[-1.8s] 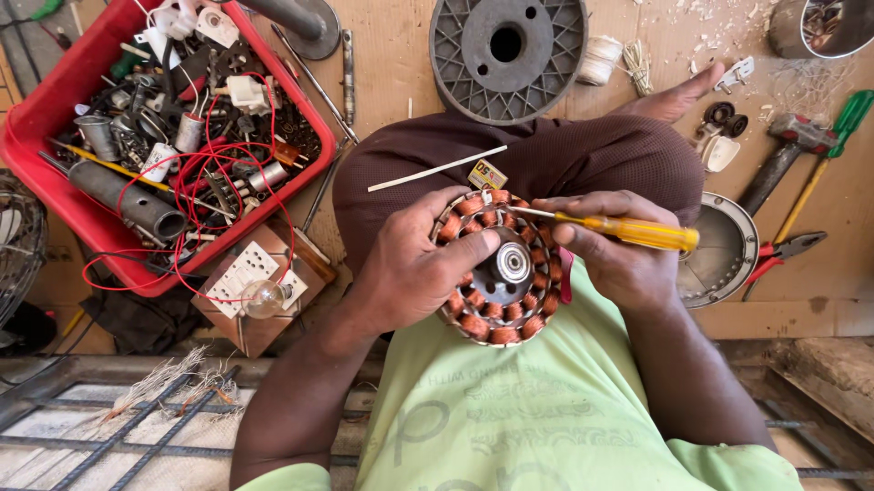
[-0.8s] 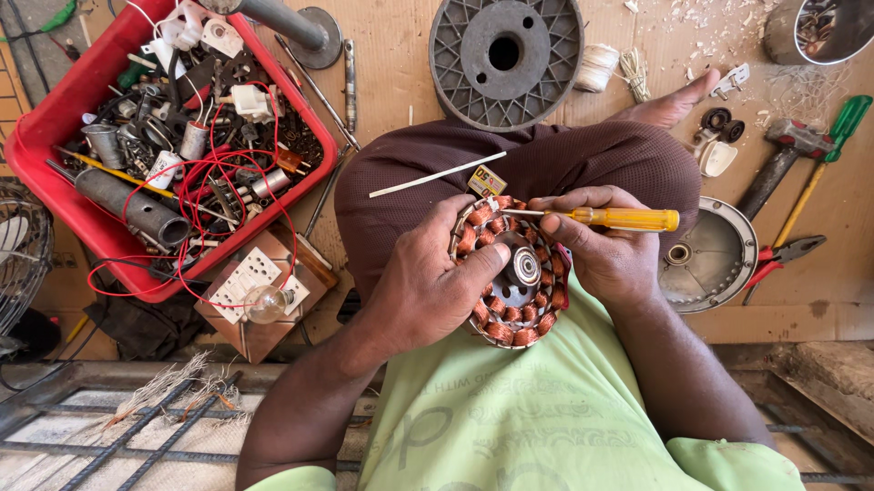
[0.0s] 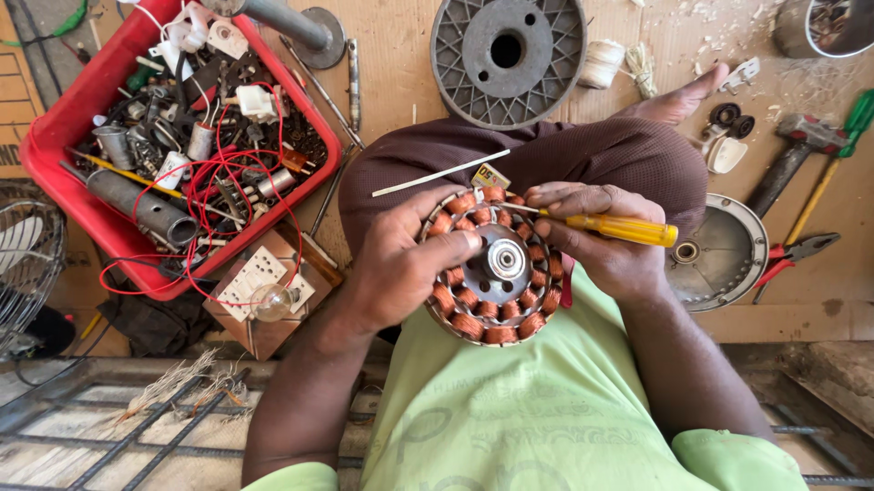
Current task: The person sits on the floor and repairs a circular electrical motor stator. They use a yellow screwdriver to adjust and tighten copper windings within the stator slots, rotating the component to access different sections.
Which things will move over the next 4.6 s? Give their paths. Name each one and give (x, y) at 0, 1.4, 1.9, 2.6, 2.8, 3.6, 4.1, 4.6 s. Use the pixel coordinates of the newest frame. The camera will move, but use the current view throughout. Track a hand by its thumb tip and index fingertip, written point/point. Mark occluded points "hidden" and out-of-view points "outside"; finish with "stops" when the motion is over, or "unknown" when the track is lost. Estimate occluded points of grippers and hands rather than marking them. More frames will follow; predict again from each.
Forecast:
circular motor stator with copper windings: (493, 266) (496, 261) (501, 265) (510, 260) (512, 261) (499, 266) (493, 265) (492, 263)
yellow screwdriver: (604, 225) (595, 213) (596, 189) (598, 188) (599, 189) (611, 215) (585, 253) (585, 201)
left hand: (471, 237)/(485, 201) (470, 230)/(493, 204) (478, 235)/(497, 203) (491, 235)/(480, 195) (495, 235)/(480, 193) (473, 240)/(483, 191) (471, 246)/(487, 203) (468, 248)/(486, 206)
right hand: (544, 231)/(556, 215) (545, 224)/(556, 212) (557, 202)/(565, 180) (553, 197)/(565, 179) (553, 197)/(565, 179) (552, 224)/(572, 205) (520, 228)/(545, 217) (518, 212)/(535, 192)

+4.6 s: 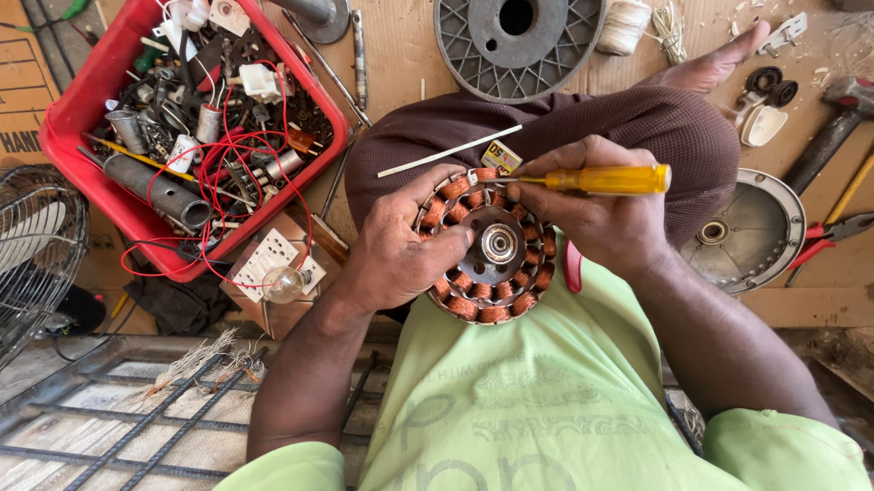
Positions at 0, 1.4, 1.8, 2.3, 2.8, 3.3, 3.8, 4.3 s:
circular motor stator with copper windings: (489, 247) (444, 216) (446, 219) (382, 197) (381, 232) (386, 232) (385, 232) (393, 229)
yellow screwdriver: (590, 180) (539, 157) (532, 178) (554, 176) (513, 186) (489, 201) (488, 201) (479, 218)
left hand: (464, 231)/(483, 187) (412, 197)/(441, 157) (416, 203)/(425, 155) (379, 229)/(358, 179) (347, 257)/(357, 224) (349, 255)/(362, 229) (351, 256)/(365, 229) (360, 262)/(381, 225)
right hand: (519, 192)/(536, 171) (491, 174)/(491, 146) (488, 213)/(499, 145) (561, 195)/(550, 161) (504, 201)/(501, 172) (476, 226)/(475, 203) (473, 227)/(475, 204) (476, 242)/(470, 217)

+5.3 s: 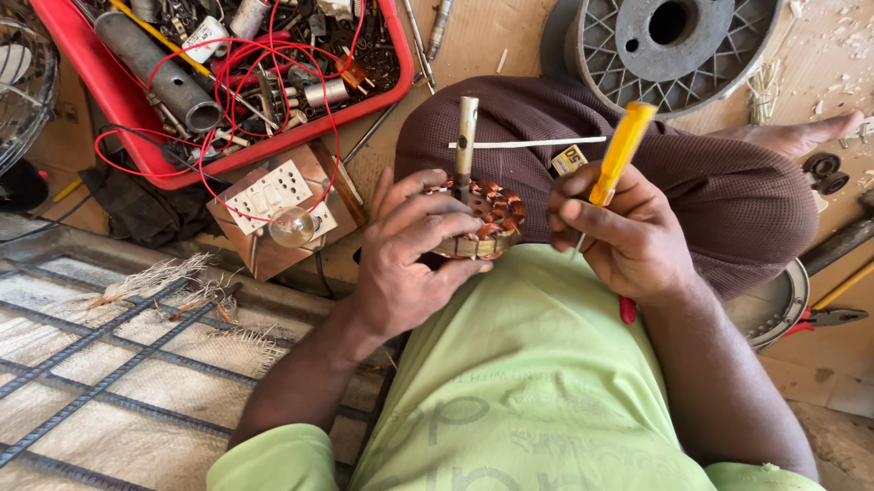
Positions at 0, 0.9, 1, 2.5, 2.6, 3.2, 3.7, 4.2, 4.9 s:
circular motor stator with copper windings: (475, 221) (426, 192) (423, 194) (427, 199) (427, 198) (447, 212) (461, 209) stops
yellow screwdriver: (615, 164) (484, 148) (483, 146) (465, 161) (465, 159) (491, 174) (514, 176) (502, 161) (495, 163)
left hand: (487, 268)/(477, 228) (408, 210)/(389, 149) (405, 214)/(385, 153) (422, 234)/(407, 181) (421, 232)/(407, 182) (447, 241)/(434, 199) (468, 247)/(463, 203) (454, 228)/(450, 185) (456, 234)/(451, 197)
right hand: (575, 212)/(574, 190) (464, 193)/(454, 174) (463, 189)/(454, 177) (449, 205)/(452, 202) (451, 207)/(453, 201) (473, 216)/(465, 213) (491, 217)/(477, 212) (478, 203)/(465, 202) (472, 214)/(463, 207)

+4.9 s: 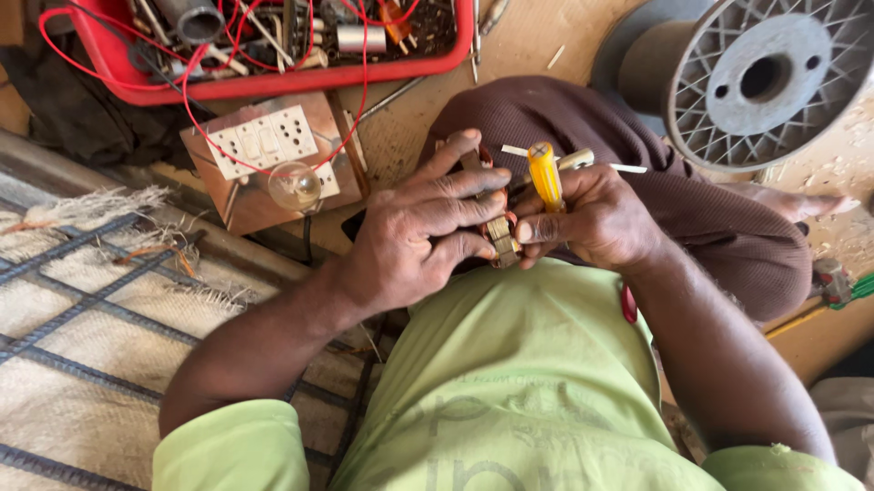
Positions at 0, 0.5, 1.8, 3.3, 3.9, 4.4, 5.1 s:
circular motor stator with copper windings: (494, 215) (516, 213) (535, 195) (515, 199) (510, 209) (500, 193) (502, 215)
yellow screwdriver: (546, 179) (594, 208) (593, 175) (575, 182) outside (828, 306) (792, 318)
left hand: (489, 246)/(501, 206) (523, 266)/(539, 237) (549, 178)/(572, 133) (504, 239)/(507, 165) (510, 252)/(492, 186) (492, 255)/(475, 190) (495, 256)/(482, 197)
right hand: (509, 227)/(496, 215) (545, 241)/(526, 227) (559, 200)/(570, 186) (546, 221)/(530, 186) (855, 260)/(804, 218) (761, 449)/(752, 408) (739, 321)/(747, 317)

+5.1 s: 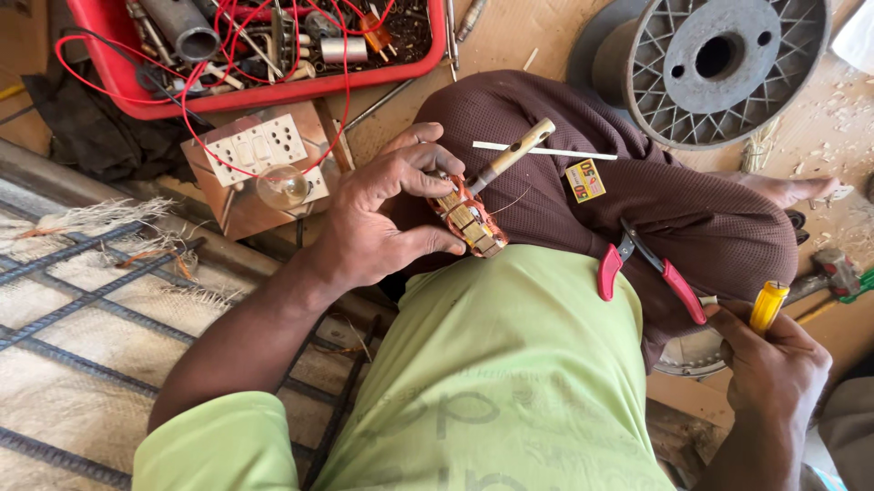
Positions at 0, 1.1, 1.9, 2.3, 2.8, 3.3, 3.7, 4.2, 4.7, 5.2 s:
circular motor stator with copper windings: (466, 211) (476, 215) (481, 218) (485, 220) (507, 204) (512, 203) (515, 201) (511, 199) (512, 197) (503, 208)
yellow screwdriver: (766, 308) (618, 253) (613, 251) (623, 235) (625, 264) (623, 262) (625, 270) (619, 244) (625, 237) (616, 235)
left hand: (463, 252)/(444, 194) (494, 260)/(467, 209) (500, 263)/(477, 215) (509, 259)/(489, 207) (526, 234)/(519, 181) (534, 226)/(529, 176) (539, 230)/(528, 177) (535, 226)/(527, 174) (536, 225)/(527, 170) (507, 231)/(510, 181)
right hand: (716, 313)/(724, 309) (565, 261)/(589, 242) (572, 254)/(592, 239) (589, 241)/(604, 221) (576, 259)/(600, 250) (568, 252)/(594, 246) (570, 254)/(596, 249) (583, 243)/(604, 229) stops

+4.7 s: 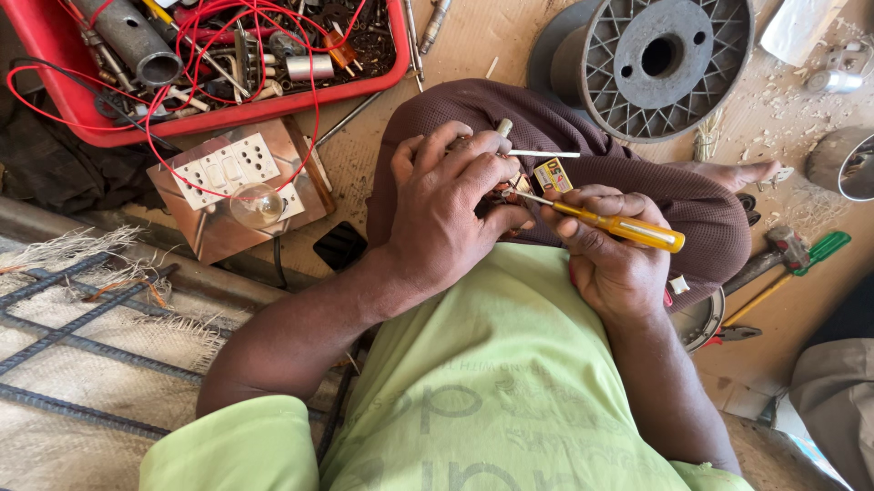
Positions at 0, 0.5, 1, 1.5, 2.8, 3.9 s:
circular motor stator with copper windings: (501, 194) (493, 206) (469, 176) (478, 163) (478, 166) (486, 209)
yellow screwdriver: (612, 225) (604, 224) (686, 217) (537, 208) (531, 206) (638, 241)
left hand: (526, 220)/(514, 167) (498, 228)/(498, 178) (484, 184)/(464, 142) (487, 175)/(480, 130) (490, 184)/(486, 140) (495, 237)/(495, 184)
right hand: (571, 225)/(592, 217) (570, 232)/(589, 215) (718, 205)/(701, 168) (534, 231)/(533, 196) (525, 229)/(528, 196) (622, 259)/(630, 193)

